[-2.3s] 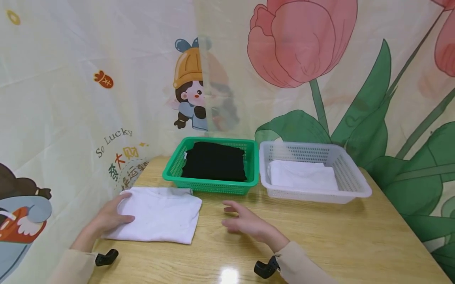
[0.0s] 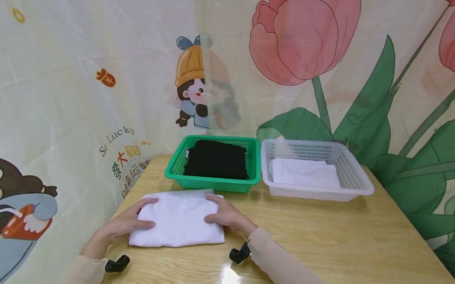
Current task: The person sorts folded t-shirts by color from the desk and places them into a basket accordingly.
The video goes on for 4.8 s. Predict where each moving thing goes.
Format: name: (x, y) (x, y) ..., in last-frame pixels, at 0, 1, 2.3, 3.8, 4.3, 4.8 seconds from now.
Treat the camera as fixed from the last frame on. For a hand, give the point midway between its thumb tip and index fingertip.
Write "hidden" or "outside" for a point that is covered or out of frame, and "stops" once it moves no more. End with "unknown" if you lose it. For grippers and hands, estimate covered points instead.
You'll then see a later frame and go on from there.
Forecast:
folded white t-shirt: (179, 219) (232, 224) (314, 206) (312, 165) (309, 167) (306, 169)
left hand: (154, 213) (203, 214) (273, 188) (287, 155) (285, 158) (283, 161)
right hand: (203, 209) (257, 216) (351, 197) (333, 158) (327, 162) (327, 166)

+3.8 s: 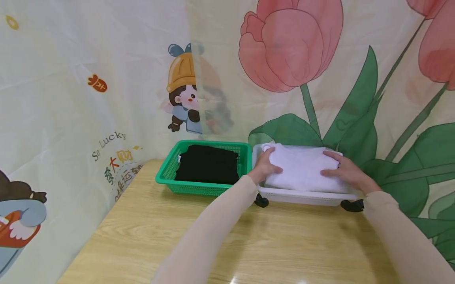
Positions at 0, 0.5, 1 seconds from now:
right hand: (322, 162) (316, 166) (316, 170)

